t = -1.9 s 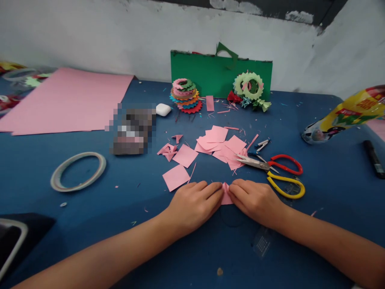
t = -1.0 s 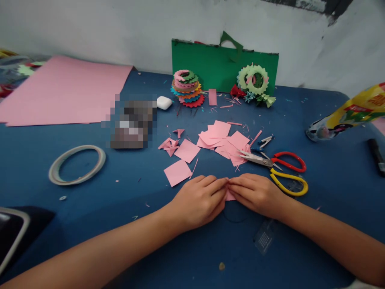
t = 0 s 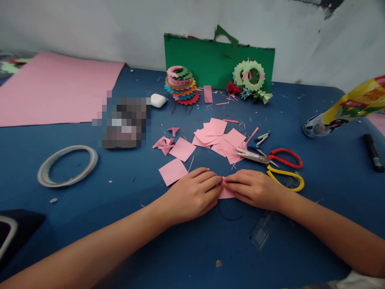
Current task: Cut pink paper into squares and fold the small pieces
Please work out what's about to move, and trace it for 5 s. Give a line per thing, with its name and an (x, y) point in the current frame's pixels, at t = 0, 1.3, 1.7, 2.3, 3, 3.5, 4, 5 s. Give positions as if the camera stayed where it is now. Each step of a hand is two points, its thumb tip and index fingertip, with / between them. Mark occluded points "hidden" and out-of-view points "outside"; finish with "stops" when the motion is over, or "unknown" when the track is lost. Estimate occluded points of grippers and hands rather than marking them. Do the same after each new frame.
left hand: (220, 195)/(224, 188) (216, 201)/(226, 191) (215, 201)/(225, 191) (216, 206)/(225, 196) (219, 203)/(227, 189) (219, 201)/(228, 188) (215, 217)/(223, 194) (220, 192)/(220, 190)
right hand: (232, 192)/(224, 188) (237, 195)/(226, 189) (237, 195)/(225, 187) (235, 198)/(223, 187) (234, 202)/(227, 192) (233, 195)/(229, 191) (227, 199)/(224, 179) (230, 189)/(231, 190)

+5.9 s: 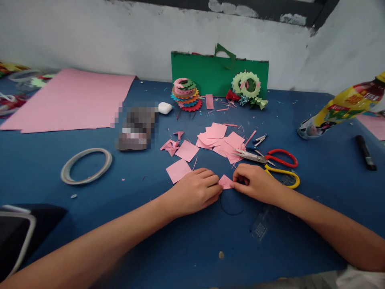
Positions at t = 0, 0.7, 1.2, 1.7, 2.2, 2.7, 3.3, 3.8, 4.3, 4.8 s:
left hand: (221, 192)/(221, 191) (220, 195)/(221, 193) (220, 200)/(229, 192) (221, 202)/(226, 193) (220, 200)/(225, 192) (219, 193)/(220, 192) (219, 185)/(219, 188) (219, 185)/(218, 186) (219, 194)/(229, 189) (215, 199)/(230, 187)
right hand: (234, 184)/(236, 184) (234, 185)/(235, 184) (233, 185)/(235, 184) (238, 192)/(231, 192) (238, 194)/(234, 193) (238, 191)/(233, 192) (231, 185)/(232, 185) (230, 183)/(234, 185) (227, 183)/(231, 180) (231, 183)/(231, 179)

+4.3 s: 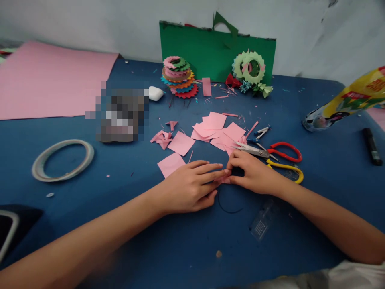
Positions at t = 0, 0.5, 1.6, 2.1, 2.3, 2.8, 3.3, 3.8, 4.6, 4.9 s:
left hand: (216, 192)/(227, 185) (213, 197)/(229, 184) (208, 200)/(224, 185) (209, 203)/(226, 187) (209, 203)/(227, 189) (209, 204)/(227, 188) (210, 203)/(227, 190) (211, 203)/(230, 186) (229, 183)/(226, 175) (228, 184)/(221, 172)
right hand: (226, 179)/(230, 176) (229, 180)/(230, 174) (236, 179)/(230, 182) (233, 180)/(231, 180) (230, 184)/(230, 181) (230, 180)/(230, 180) (232, 179)/(231, 179) (231, 176)/(231, 177) (227, 180)/(231, 175) (225, 182)/(229, 173)

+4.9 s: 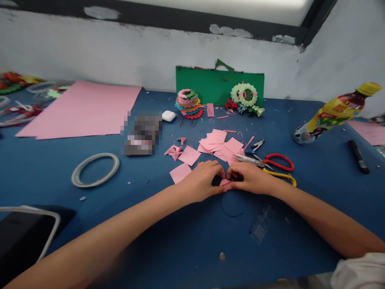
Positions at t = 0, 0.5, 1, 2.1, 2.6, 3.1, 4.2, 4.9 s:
left hand: (229, 189)/(223, 179) (225, 184)/(225, 179) (221, 184)/(223, 187) (217, 185)/(221, 189) (217, 188)/(222, 186) (215, 182)/(221, 187) (223, 189)/(221, 190) (225, 184)/(227, 185)
right hand: (227, 188)/(230, 181) (228, 182)/(230, 182) (230, 185)/(227, 185) (233, 185)/(231, 190) (233, 181)/(229, 185) (236, 182)/(229, 183) (234, 190)/(234, 191) (233, 183)/(231, 184)

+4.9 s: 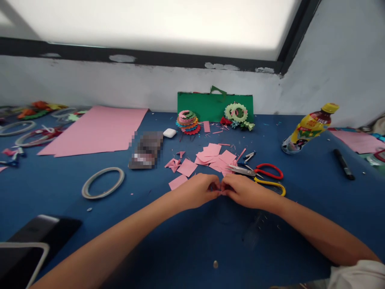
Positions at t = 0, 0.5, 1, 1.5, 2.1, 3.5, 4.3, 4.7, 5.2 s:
small folded pink paper piece: (221, 190) (224, 177) (225, 178) (227, 174) (226, 173) (224, 181) stops
small blue and white clip: (248, 157) (248, 157) (248, 157) (248, 157) (248, 157) (248, 157) (255, 164) (252, 161) (252, 160)
left hand: (218, 192)/(220, 193) (226, 177)/(224, 181) (227, 176)/(222, 177) (223, 175)/(228, 175) (224, 173)/(227, 174) (222, 183)/(225, 183) stops
right hand: (226, 192)/(223, 193) (225, 179)/(228, 178) (225, 179)/(226, 182) (227, 178)/(227, 182) (236, 173)/(233, 169) (254, 159)/(245, 161) (251, 149)/(246, 146) (248, 147)/(244, 145) (248, 147)/(243, 144)

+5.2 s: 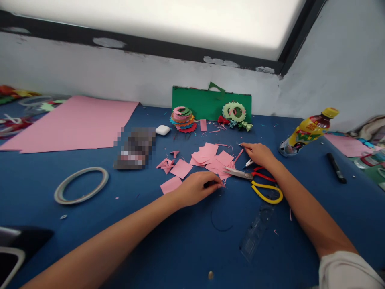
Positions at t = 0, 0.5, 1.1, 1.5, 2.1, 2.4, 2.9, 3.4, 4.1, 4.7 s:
small blue and white clip: (250, 162) (247, 162) (245, 160) (244, 160) (243, 160) (243, 158) (244, 160) (244, 162) (245, 162) (259, 160)
right hand: (246, 148)/(241, 145) (245, 147)/(240, 145) (245, 147)/(240, 144) (245, 147)/(240, 144) (245, 146)/(240, 143) (245, 146)/(240, 143) (245, 148)/(240, 144) (245, 149)/(240, 145) (245, 149)/(240, 146) (252, 145)/(249, 143)

